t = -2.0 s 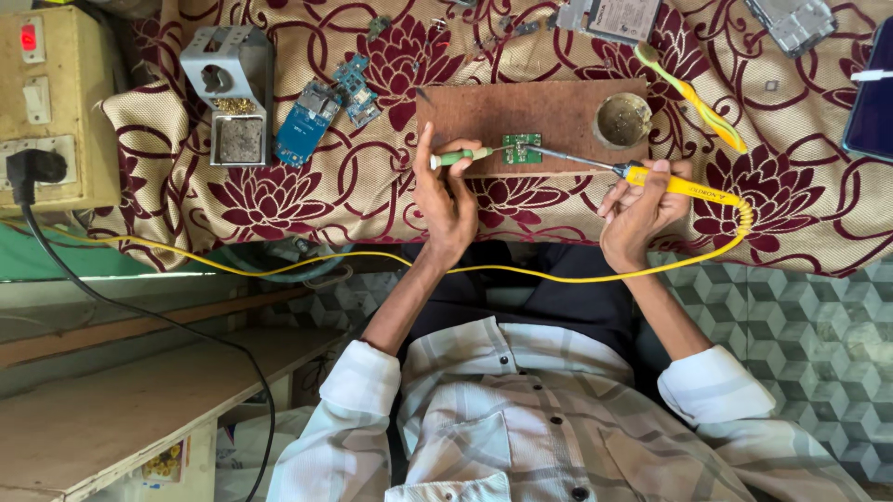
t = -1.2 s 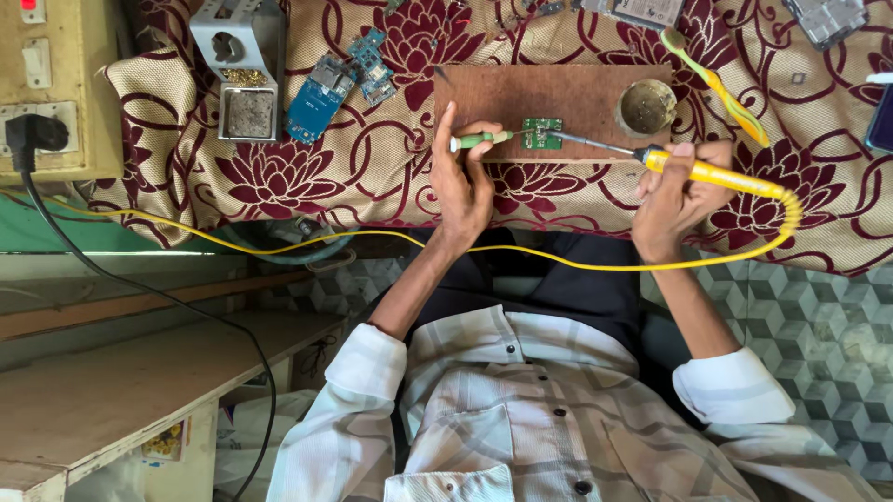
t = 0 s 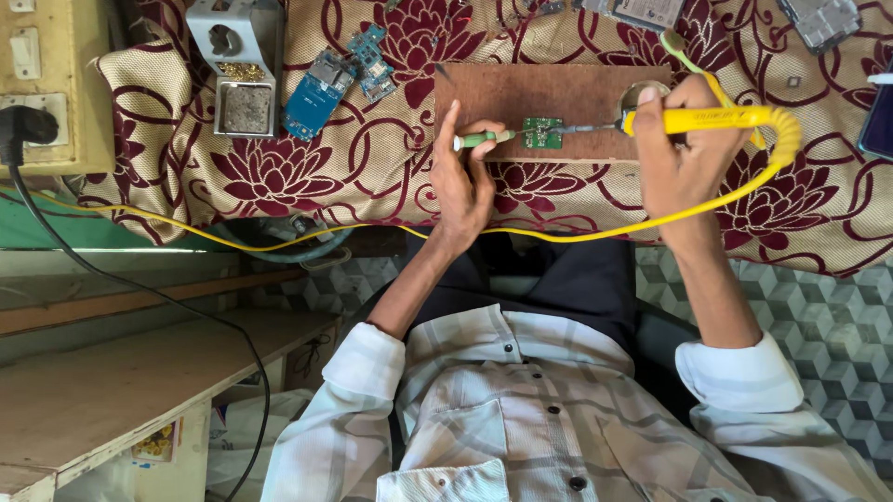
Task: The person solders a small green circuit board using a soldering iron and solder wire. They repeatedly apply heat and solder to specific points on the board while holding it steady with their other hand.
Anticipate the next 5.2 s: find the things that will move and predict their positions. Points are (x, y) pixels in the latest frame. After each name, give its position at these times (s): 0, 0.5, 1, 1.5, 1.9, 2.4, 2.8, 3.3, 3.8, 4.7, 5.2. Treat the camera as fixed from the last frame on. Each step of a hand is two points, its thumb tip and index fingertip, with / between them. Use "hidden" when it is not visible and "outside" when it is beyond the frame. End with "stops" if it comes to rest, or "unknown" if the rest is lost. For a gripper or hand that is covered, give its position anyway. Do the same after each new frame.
yellow soldering iron: (667, 121) (659, 111) (665, 137) (668, 151) (672, 144) (664, 149) (681, 150) (667, 157) stops
right hand: (645, 96)/(663, 141) (634, 94)/(648, 124) (646, 113)/(661, 147) (654, 122)/(661, 151) (661, 112)/(662, 152) (667, 122)/(668, 144) (719, 130)/(699, 145) (706, 145)/(681, 150) (700, 146)/(675, 151) (682, 137)/(675, 150) (695, 144)/(676, 150)

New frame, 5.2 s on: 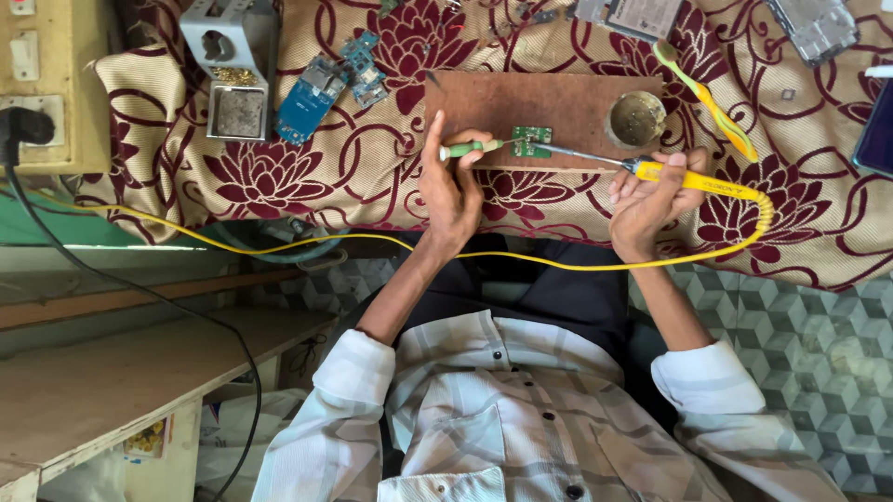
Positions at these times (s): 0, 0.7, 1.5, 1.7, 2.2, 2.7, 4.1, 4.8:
yellow soldering iron: (650, 172) (648, 175) (652, 173) (641, 169) (623, 130) (631, 144) (697, 186) (657, 179)
right hand: (683, 160)/(665, 165) (677, 159)/(665, 175) (654, 151)/(654, 167) (624, 142)/(632, 165) (589, 110)/(622, 144) (615, 115)/(625, 142) (741, 179)/(713, 182) (687, 169)/(666, 172)

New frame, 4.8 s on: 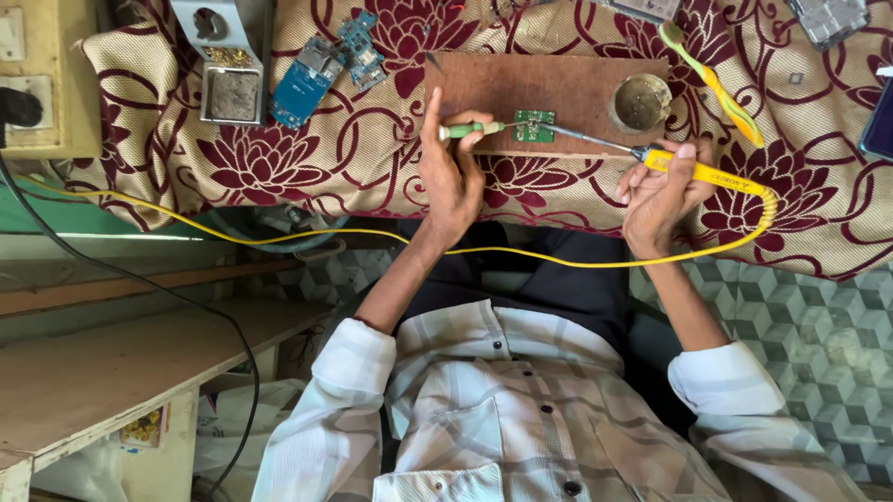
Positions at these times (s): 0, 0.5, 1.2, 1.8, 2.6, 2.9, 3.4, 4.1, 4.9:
yellow soldering iron: (660, 160) (653, 161) (647, 168) (665, 102) (671, 82) (649, 76) (679, 117) (769, 140) (772, 116)
small green screwdriver: (472, 130) (468, 129) (470, 132) (474, 126) (467, 110) (472, 116) stops
left hand: (466, 130)/(435, 90) (466, 130)/(433, 91) (466, 131)/(436, 92) (462, 128)/(434, 87) (457, 122)/(427, 72) stops
right hand: (691, 149)/(669, 153) (683, 152)/(661, 153) (670, 153)/(660, 163) (643, 83)/(660, 115) (642, 73)/(659, 111) (617, 55)/(643, 102) (670, 86)/(670, 136) (802, 121)/(787, 133) (805, 96)/(798, 107)

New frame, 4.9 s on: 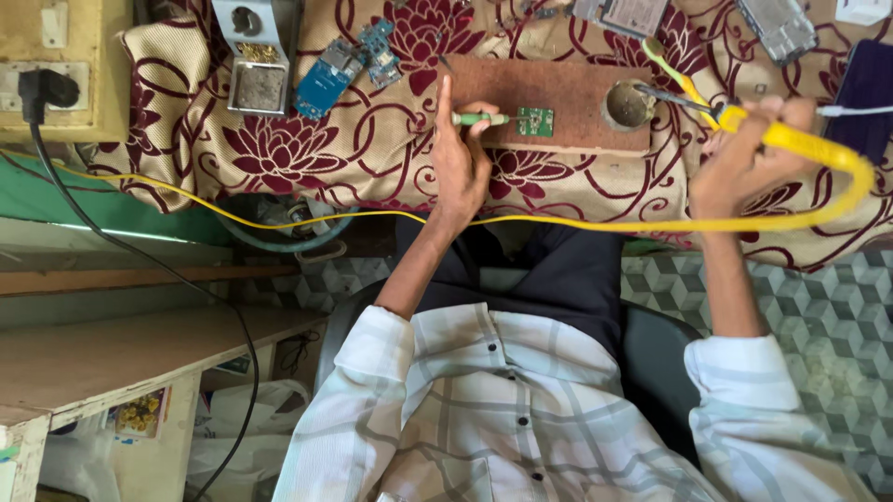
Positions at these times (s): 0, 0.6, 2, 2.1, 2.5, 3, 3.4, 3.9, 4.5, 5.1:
yellow soldering iron: (739, 121) (649, 156) (649, 150) (649, 142) (664, 108) (654, 96) (647, 123) (672, 149) (645, 146) (640, 166)
small green screwdriver: (481, 119) (484, 120) (485, 127) (485, 129) (485, 124) (484, 122) (482, 119) (459, 121) (476, 112) (479, 104)
small green circuit board: (534, 121) (534, 121) (534, 121) (534, 121) (534, 121) (534, 121) (534, 121) (534, 121) (548, 107) (529, 114)
left hand: (476, 122)/(446, 79) (475, 124)/(449, 79) (475, 132)/(451, 91) (474, 134)/(450, 90) (479, 129)/(452, 84) (472, 132)/(450, 79) (472, 128)/(450, 81) (456, 120)/(436, 86) (468, 114)/(453, 77) (470, 107)/(464, 79)
right hand: (765, 103)/(760, 113) (677, 145)/(657, 152) (668, 133)/(667, 151) (669, 118)/(668, 143) (651, 88)/(661, 126) (636, 70)/(653, 112) (649, 101)/(650, 133) (695, 132)/(682, 150) (660, 136)/(654, 155) (660, 159)/(646, 168)

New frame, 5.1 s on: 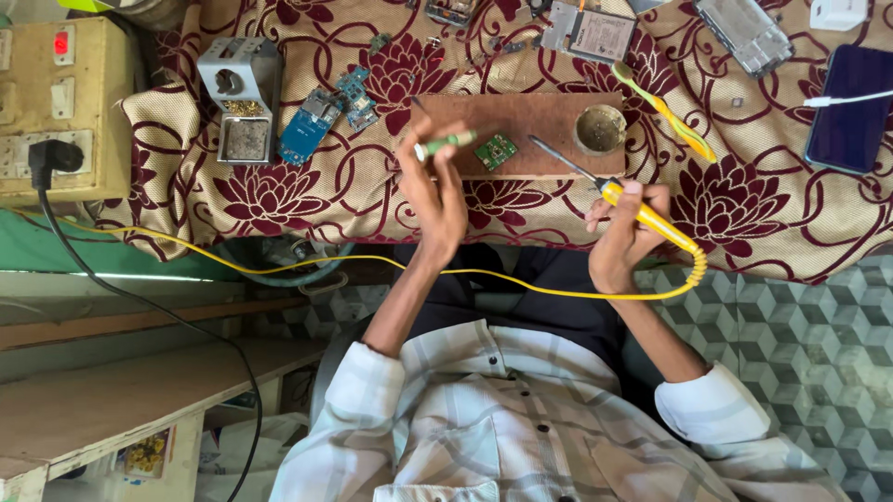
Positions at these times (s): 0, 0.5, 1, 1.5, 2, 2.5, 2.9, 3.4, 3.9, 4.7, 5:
yellow soldering iron: (614, 194) (613, 198) (603, 195) (616, 188) (608, 191) (608, 191) (612, 188) (610, 183) (610, 172) (579, 111) (579, 113)
small green screwdriver: (446, 142) (426, 146) (443, 144) (444, 155) stops
small green circuit board: (495, 151) (483, 133) (498, 152) stops
left hand: (438, 146)/(429, 120) (415, 148)/(407, 121) (435, 150)/(426, 125) (437, 157)/(422, 126) (431, 157)/(409, 125) (436, 154)/(413, 119) (432, 158)/(410, 122) (435, 155)/(408, 120) stops
right hand: (632, 187)/(621, 195) (632, 196)/(625, 194) (611, 213)/(614, 190) (641, 186)/(622, 182) (632, 183)/(617, 185) (632, 180)/(616, 184) (636, 178)/(625, 189) (631, 173)/(623, 185) (613, 151)/(616, 177) (555, 98)/(584, 133) (549, 97)/(574, 131)

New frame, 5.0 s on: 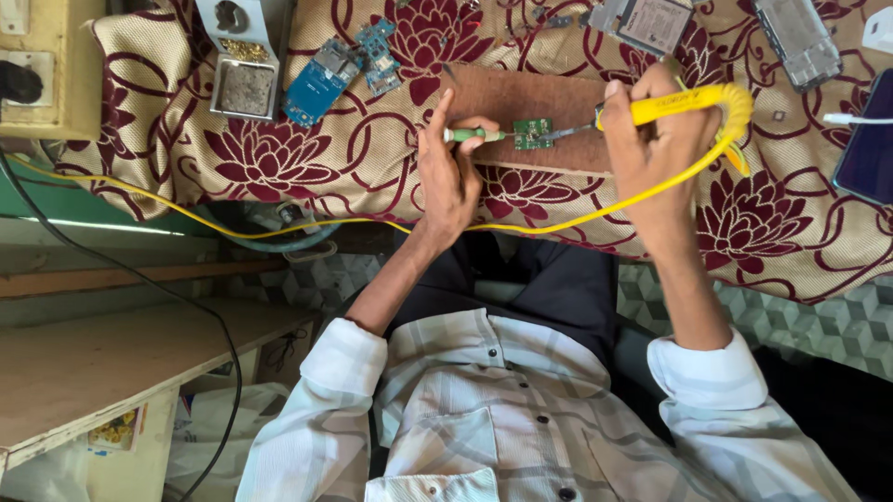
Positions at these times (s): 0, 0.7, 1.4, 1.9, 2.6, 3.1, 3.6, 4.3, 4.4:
yellow soldering iron: (642, 112) (781, 163) (761, 166) (676, 175) (658, 177) (654, 180) (655, 178) (657, 172) (658, 170)
right hand: (612, 90)/(632, 131) (821, 143)/(795, 172) (804, 160)/(775, 171) (697, 177)/(681, 167) (686, 173)/(665, 173) (682, 171)/(661, 175) (679, 168)/(661, 177) (680, 157)/(669, 177) (679, 156)/(669, 172)

